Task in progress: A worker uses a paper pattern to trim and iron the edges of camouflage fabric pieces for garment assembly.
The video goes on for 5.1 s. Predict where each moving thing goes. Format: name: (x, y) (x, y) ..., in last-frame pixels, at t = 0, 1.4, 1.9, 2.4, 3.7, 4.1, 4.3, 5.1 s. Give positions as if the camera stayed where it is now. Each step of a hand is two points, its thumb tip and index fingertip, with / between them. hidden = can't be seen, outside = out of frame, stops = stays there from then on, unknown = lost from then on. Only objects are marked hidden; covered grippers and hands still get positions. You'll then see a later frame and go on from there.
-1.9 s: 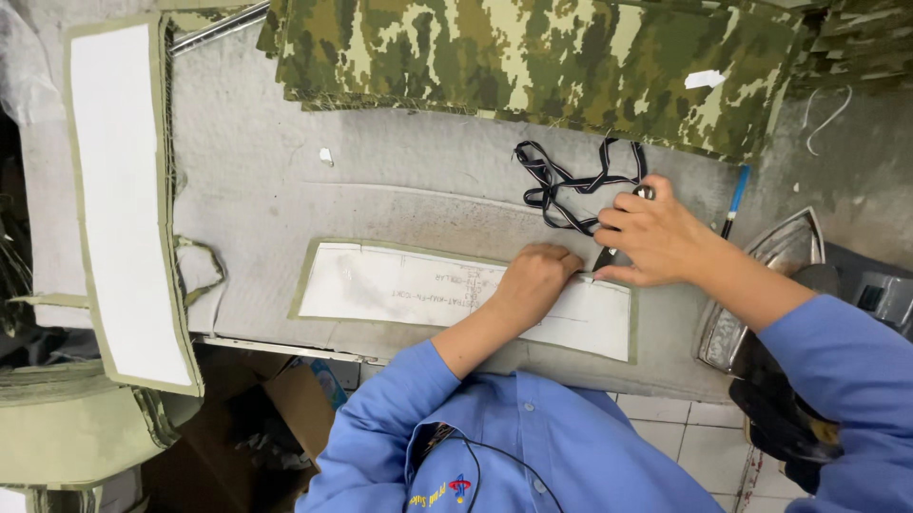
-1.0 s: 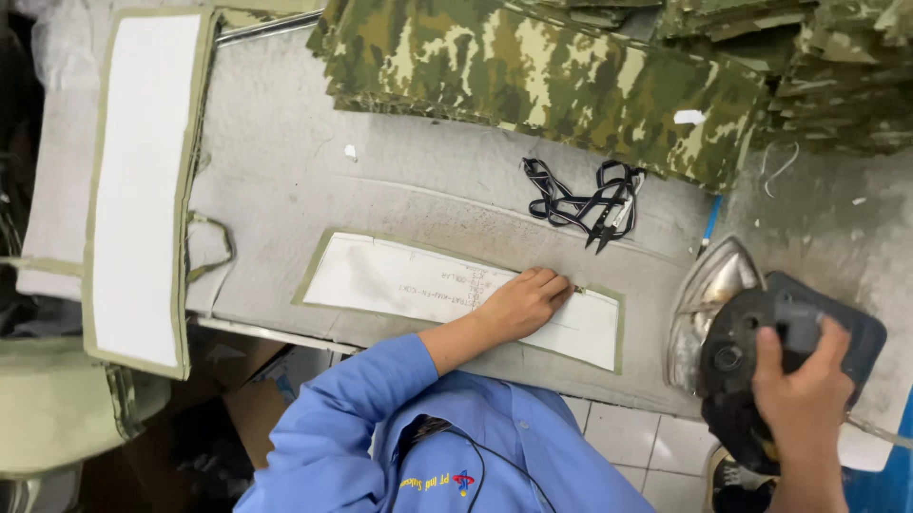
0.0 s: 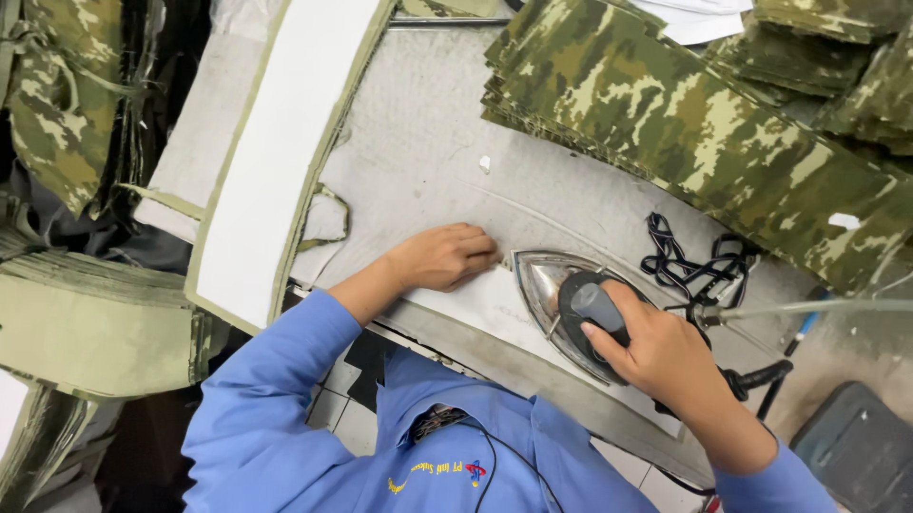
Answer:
steam iron with black handle: (592, 313) (523, 293) (620, 361) (828, 438) stops
camouflage fabric piece with white backing: (550, 323) (550, 323) (550, 323) (550, 323) (661, 287) (757, 208) (738, 143) (735, 143)
left hand: (490, 271)/(495, 264) (485, 195)/(491, 197) (485, 282)/(483, 267) (442, 265)/(435, 248) (559, 289)/(560, 252) (655, 113)/(640, 102) (672, 51)/(640, 27) (255, 199)/(216, 197)
right hand: (591, 331)/(603, 294) (517, 292)/(534, 256) (632, 369)/(643, 324) (843, 418)/outside (653, 330)/(664, 324) (867, 272)/outside (854, 228)/(876, 213) (549, 340)/(545, 331)

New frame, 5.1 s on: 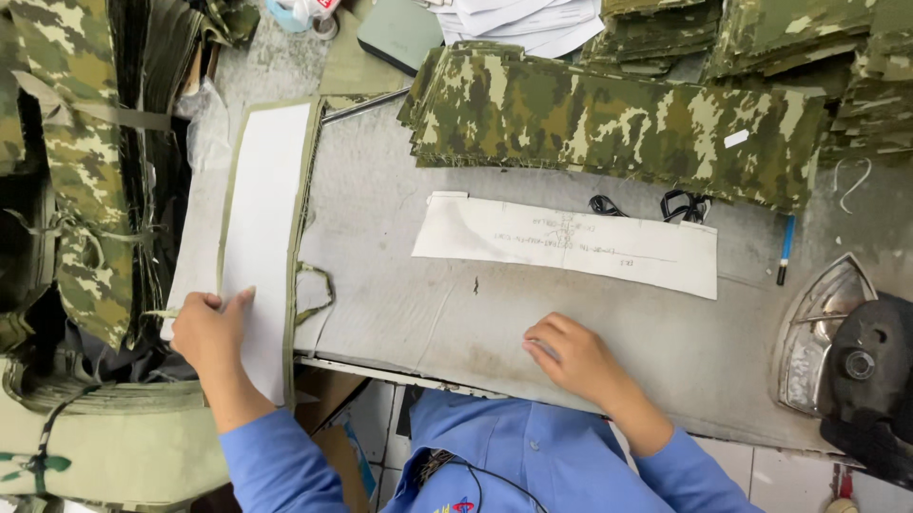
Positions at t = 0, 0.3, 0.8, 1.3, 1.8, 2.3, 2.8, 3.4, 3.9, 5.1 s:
camouflage fabric piece with white backing: (265, 249) (533, 329) (538, 330) (594, 321) (602, 327) (599, 324) (591, 326) (582, 340) (622, 331) (601, 333)
left hand: (252, 297)/(219, 304) (497, 421)/(493, 404) (439, 299)/(438, 276) (548, 309)/(551, 296) (574, 313)/(577, 302) (577, 306)/(583, 301) (580, 305)/(584, 296) (580, 316)/(585, 310) (614, 331)/(621, 326) (567, 299)/(570, 294)
right hand: (530, 343)/(525, 335) (528, 418)/(528, 377) (636, 331)/(648, 322) (597, 324)/(644, 288) (573, 304)/(589, 289) (582, 299)/(591, 291) (585, 293)/(591, 298) (590, 301)/(592, 310) (636, 318)/(628, 324) (668, 345)/(663, 325)

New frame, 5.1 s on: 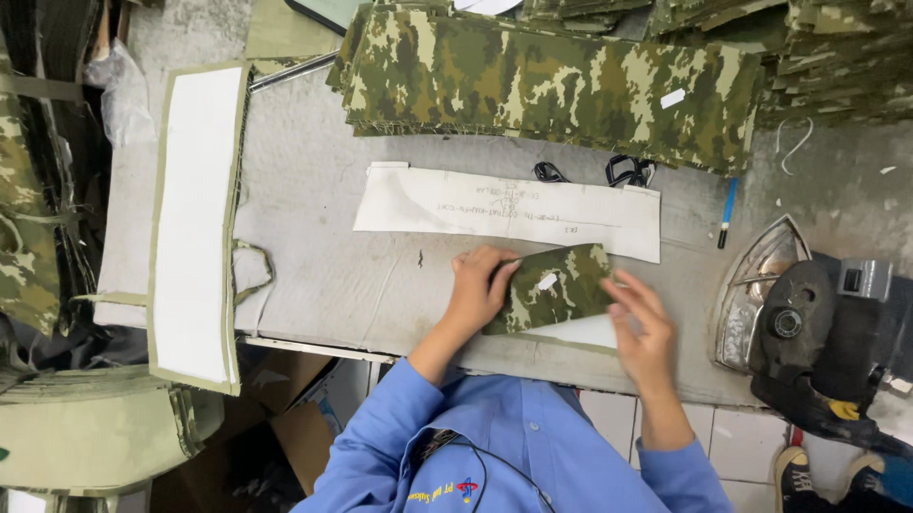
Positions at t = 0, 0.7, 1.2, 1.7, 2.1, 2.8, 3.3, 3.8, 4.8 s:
black thread snips with lanyard: hidden hidden hidden (637, 203) (637, 203) (613, 207) (432, 216) (361, 223) (600, 228)
white paper pattern with handwriting: (509, 208) (509, 208) (495, 225) (503, 255) (498, 299) (506, 300) (482, 293) stops
camouflage fabric piece with white backing: (549, 296) (506, 297) (493, 294) stops
left hand: (513, 264)/(516, 259) (353, 245)/(329, 224) (334, 231)/(335, 231) (348, 250)/(342, 245) (360, 280)/(354, 275) (361, 277)/(359, 273) (356, 279)/(361, 273) (351, 277)/(352, 273) (485, 264)/(466, 243)
right hand: (612, 305)/(609, 286) (660, 292)/(678, 270) (684, 270)/(686, 254) (660, 270)/(670, 248) (640, 325)/(643, 311) (645, 210)/(618, 200) (470, 219)/(475, 209) (393, 243)/(407, 213) (604, 252)/(617, 222)

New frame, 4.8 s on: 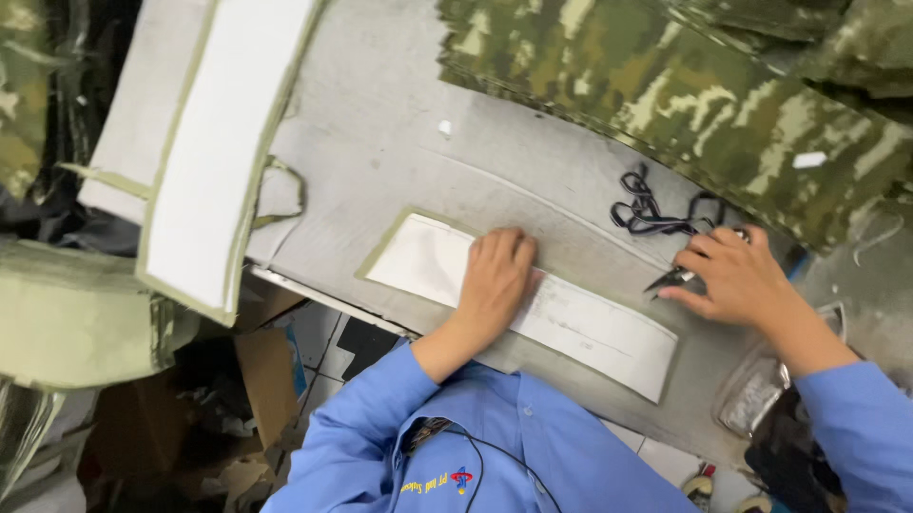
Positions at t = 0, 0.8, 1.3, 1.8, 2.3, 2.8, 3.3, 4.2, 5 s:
black thread snips with lanyard: (675, 276) (675, 296) (667, 296) (684, 256) stops
steam iron with black handle: (778, 413) (778, 413) (778, 413) (727, 399) (677, 385) (571, 294) (560, 284) (551, 290) (629, 358)
left hand: (543, 274)/(530, 247) (641, 307)/(639, 312) (640, 307)/(639, 309) (629, 322)/(641, 315) (607, 316)/(605, 307) (470, 254)/(479, 249) (455, 235)/(456, 225) (443, 235)/(445, 233) (457, 259)/(444, 242)

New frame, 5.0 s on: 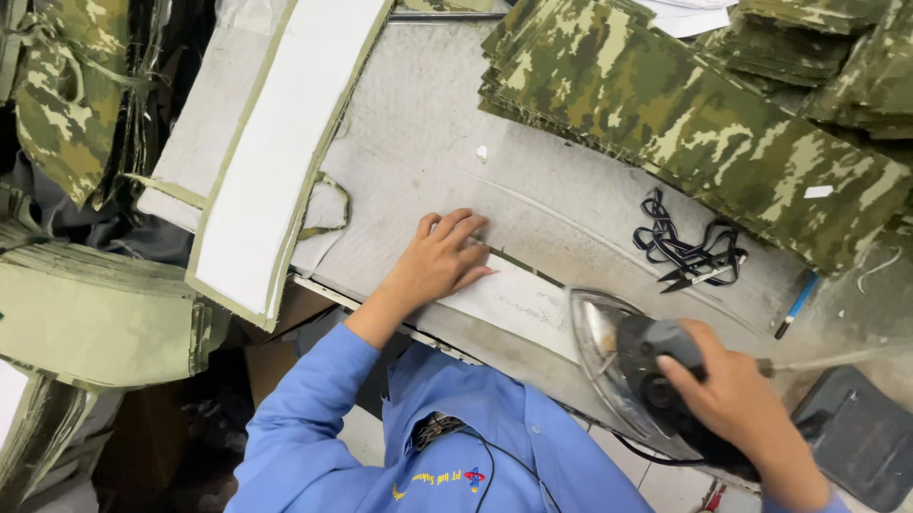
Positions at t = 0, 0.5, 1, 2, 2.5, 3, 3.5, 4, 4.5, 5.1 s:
steam iron with black handle: (649, 370) (819, 426) stops
white paper pattern with handwriting: (531, 306) (531, 306) (589, 265) (617, 242) stops
camouflage fabric piece with white backing: (531, 304) (531, 304) (531, 304) (722, 185) (706, 124) (712, 131) stops
camouflage fabric piece with white backing: (282, 143) (282, 143) (282, 143) (282, 143) (282, 143) (291, 120) (450, 244) (573, 314) (622, 305) (649, 329)
left hand: (492, 269)/(478, 253) (447, 250)/(435, 242) (443, 243)/(422, 218) (651, 88)/(647, 86) (518, 39)/(506, 7) (274, 187)/(218, 188) (465, 335)/(450, 298) (499, 259)/(492, 243) (573, 279)/(583, 256) (639, 300)/(645, 297)
right hand: (666, 367)/(674, 333) (836, 412)/(903, 411) (740, 319)/(766, 327) (844, 252)/outside (717, 165)/(766, 143) (581, 297)/(589, 285) (559, 362)/(604, 319) (629, 323)/(654, 304) (602, 313)/(606, 306) (636, 302)/(657, 292)

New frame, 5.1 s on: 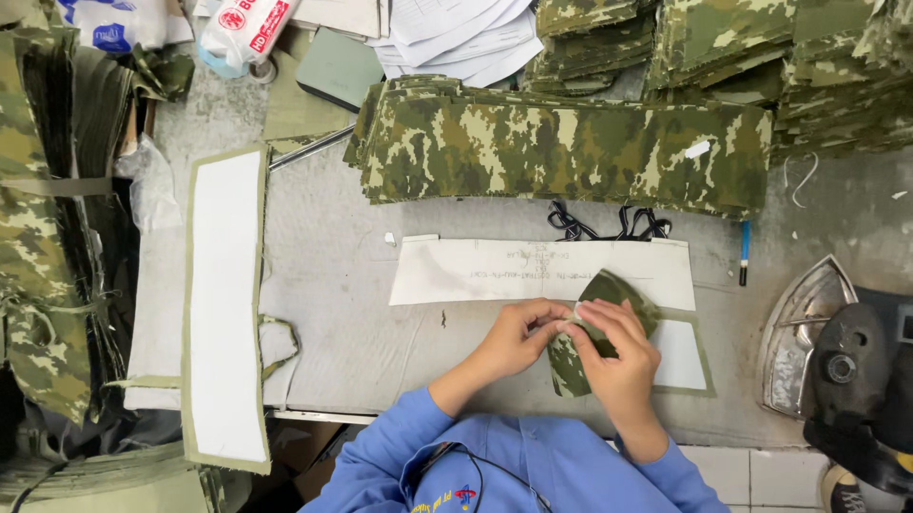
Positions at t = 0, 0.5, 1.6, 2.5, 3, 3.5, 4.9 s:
white paper pattern with handwriting: (542, 269) (542, 269) (542, 269) (542, 269) (542, 269) (542, 269) (530, 348)
camouflage fabric piece with white backing: (592, 345) (588, 347) (578, 357) (584, 361) (599, 358) (605, 358) (529, 350)
left hand: (568, 323)/(574, 318) (568, 326)/(575, 321) (568, 335)/(576, 331) (574, 351)/(583, 351) (563, 328)/(556, 325) (561, 326)/(553, 323) (387, 337)/(379, 333)
right hand: (565, 327)/(577, 312) (591, 315)/(583, 323) (586, 332)/(585, 335) (596, 349)/(592, 344) (651, 351)/(654, 359) (602, 389)/(597, 365) (678, 366)/(681, 348)

